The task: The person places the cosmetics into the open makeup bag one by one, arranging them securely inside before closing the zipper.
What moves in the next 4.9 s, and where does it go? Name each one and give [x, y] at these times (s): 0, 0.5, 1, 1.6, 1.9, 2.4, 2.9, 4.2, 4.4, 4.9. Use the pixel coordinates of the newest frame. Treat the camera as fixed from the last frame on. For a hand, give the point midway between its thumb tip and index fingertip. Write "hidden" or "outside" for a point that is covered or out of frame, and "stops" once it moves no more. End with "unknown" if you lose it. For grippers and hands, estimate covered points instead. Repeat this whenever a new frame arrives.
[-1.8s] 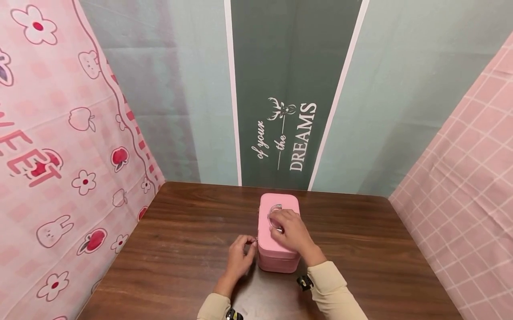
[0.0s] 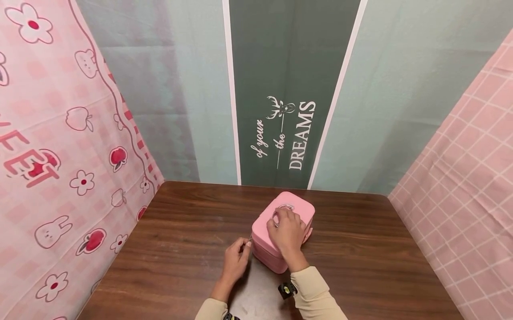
right hand: [279, 216] [279, 222] [277, 220] [279, 218] [281, 216] [282, 214] [290, 213] [294, 210] [296, 209] [301, 207]

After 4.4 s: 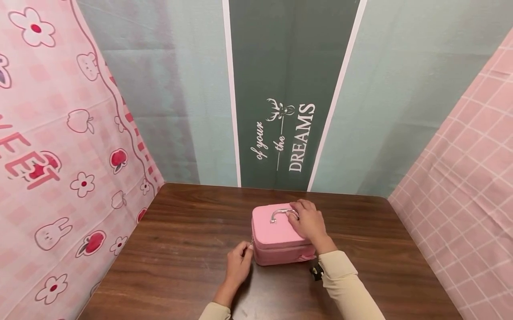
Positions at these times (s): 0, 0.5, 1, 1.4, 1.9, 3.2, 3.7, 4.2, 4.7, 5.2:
left hand: [255, 252] [254, 256] [252, 255] [251, 254] [251, 253] [254, 247] [252, 245] [251, 243] stops

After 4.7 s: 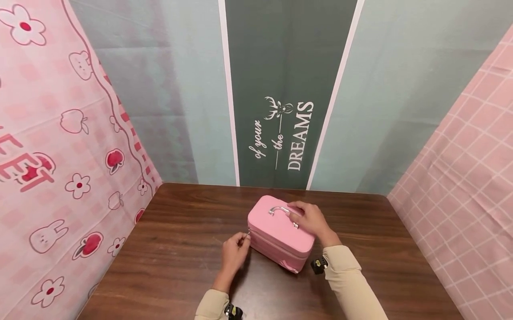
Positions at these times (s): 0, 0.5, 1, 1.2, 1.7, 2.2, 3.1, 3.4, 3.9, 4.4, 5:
left hand: [253, 242] [250, 241] [260, 250] [260, 249] [258, 243] [261, 248] [262, 255] stops
right hand: [293, 211] [294, 211] [298, 213] [298, 213] [289, 213] [273, 224] [283, 213] [283, 213] [280, 218] [276, 229] [277, 219]

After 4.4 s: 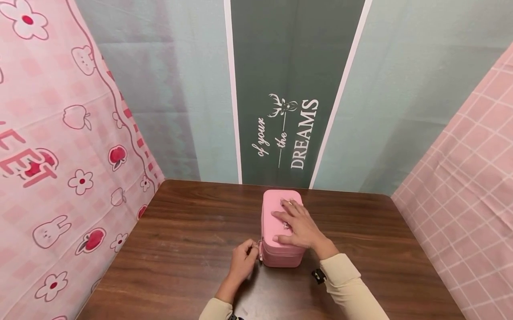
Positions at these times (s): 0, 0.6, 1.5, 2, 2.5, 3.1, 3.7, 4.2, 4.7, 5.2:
right hand: [279, 228] [280, 218] [283, 215] [280, 217] [281, 217] [283, 212] [284, 213] [284, 219] [284, 217] [285, 212]

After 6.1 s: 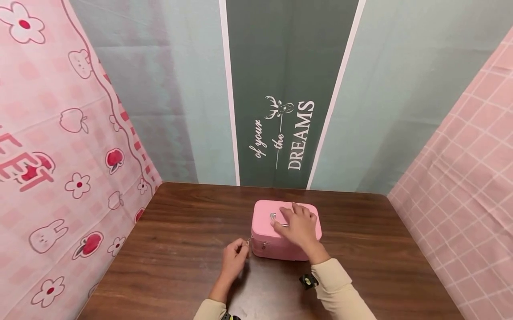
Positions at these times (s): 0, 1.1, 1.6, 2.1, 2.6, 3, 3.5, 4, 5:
pink makeup case with silver handle: [285, 230] [284, 231] [284, 231] [284, 232] [284, 232] [284, 231] [283, 232] [280, 234] [275, 232]
left hand: [251, 252] [257, 252] [260, 253] [254, 240] [256, 226] [260, 225] [259, 223] [256, 213] [257, 207]
right hand: [283, 217] [285, 218] [285, 218] [309, 222] [322, 218] [321, 221] [320, 225] [311, 234] [300, 240]

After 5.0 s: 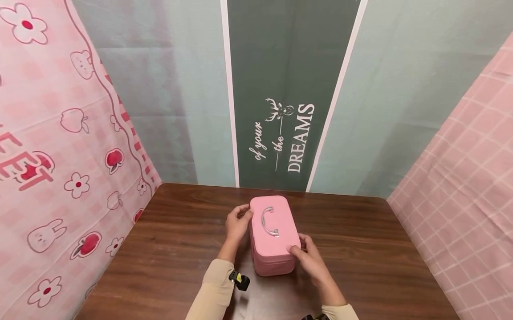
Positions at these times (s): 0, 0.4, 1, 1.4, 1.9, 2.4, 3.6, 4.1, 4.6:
left hand: [256, 209] [257, 228] [260, 237] [256, 234] [252, 226] [249, 236] [248, 234] [248, 221] [250, 215]
right hand: [299, 242] [302, 228] [299, 225] [299, 236] [295, 241] [307, 224] [310, 221] [313, 234] [312, 240]

